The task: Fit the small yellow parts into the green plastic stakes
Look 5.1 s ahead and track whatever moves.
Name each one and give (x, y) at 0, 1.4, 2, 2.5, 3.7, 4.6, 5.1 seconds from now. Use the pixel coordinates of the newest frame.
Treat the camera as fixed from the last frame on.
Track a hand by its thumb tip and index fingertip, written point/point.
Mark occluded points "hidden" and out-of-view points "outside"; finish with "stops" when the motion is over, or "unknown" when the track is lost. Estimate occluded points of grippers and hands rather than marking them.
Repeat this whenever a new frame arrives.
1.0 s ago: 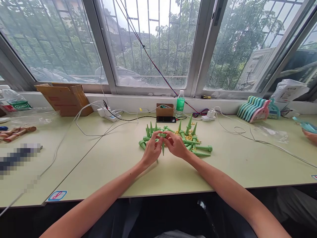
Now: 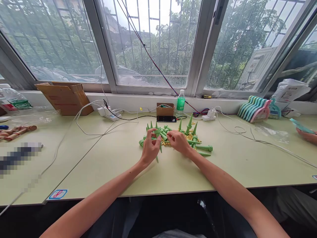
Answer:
right hand: (168, 136)/(167, 137) (164, 144)/(166, 146) (165, 143)/(167, 146) (165, 143)/(167, 147) (166, 136)/(164, 138) stops

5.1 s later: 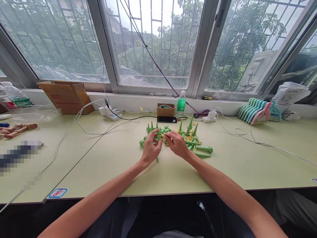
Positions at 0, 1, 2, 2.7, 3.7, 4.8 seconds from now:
right hand: (166, 137)/(163, 137) (167, 136)/(164, 137) (167, 136)/(164, 138) (167, 136)/(165, 138) (165, 139)/(163, 139) (166, 137)/(169, 144)

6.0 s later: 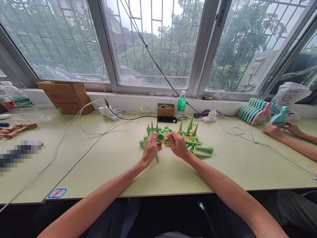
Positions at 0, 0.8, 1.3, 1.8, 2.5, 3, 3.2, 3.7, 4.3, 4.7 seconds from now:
green plastic stake: (160, 137) (163, 138) (163, 134) (164, 135) (162, 137) (165, 140) (166, 140) (167, 142) (163, 137) (163, 137)
left hand: (157, 133)/(160, 137) (162, 136)/(163, 143) (167, 140)/(165, 141) (166, 140)/(166, 138) (163, 136)/(165, 150) (164, 136)/(166, 149) (165, 137)/(166, 148) (168, 142)/(164, 145) (168, 142)/(165, 140) (162, 135)/(164, 145)

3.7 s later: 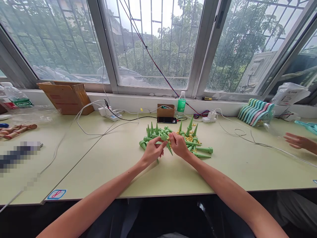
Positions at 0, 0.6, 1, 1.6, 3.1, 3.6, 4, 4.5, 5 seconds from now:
green plastic stake: (167, 143) (163, 137) (163, 138) (164, 139) (164, 136) (164, 135) (163, 139) (163, 139) (165, 141)
left hand: (168, 143)/(164, 146) (168, 143)/(164, 141) (162, 135)/(164, 146) (163, 136)/(164, 143) (166, 141)/(164, 138) (163, 137)/(161, 139) (162, 135)/(161, 138) (163, 136)/(163, 136) (165, 139)/(162, 135)

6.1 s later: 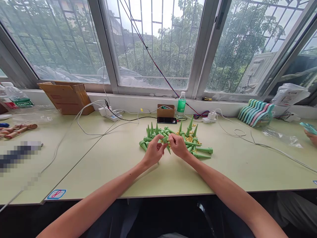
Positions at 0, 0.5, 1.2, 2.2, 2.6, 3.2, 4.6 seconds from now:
green plastic stake: (166, 141) (160, 139) (164, 139) (165, 138) (165, 137) (165, 140) (166, 144)
left hand: (168, 144)/(165, 141) (162, 136)/(163, 139) (163, 136)/(165, 145) (167, 143)/(166, 141) (167, 141)/(163, 137) (164, 136)/(164, 139) (168, 145)/(163, 141)

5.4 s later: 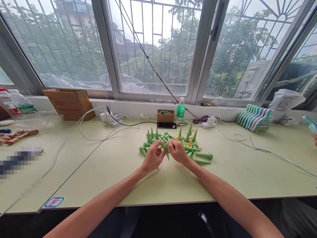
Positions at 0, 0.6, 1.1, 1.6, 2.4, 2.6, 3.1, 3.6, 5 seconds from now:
green plastic stake: (166, 148) (163, 143) (163, 143) (163, 145) (164, 142) (165, 145) (165, 144) (164, 145) (166, 149)
left hand: (168, 150)/(166, 148) (167, 146)/(162, 140) (159, 140)/(163, 153) (162, 142)/(165, 152) (167, 149)/(165, 148) (167, 149)/(167, 148) (167, 149)/(168, 144) (164, 142)/(164, 144) (167, 150)/(165, 147)

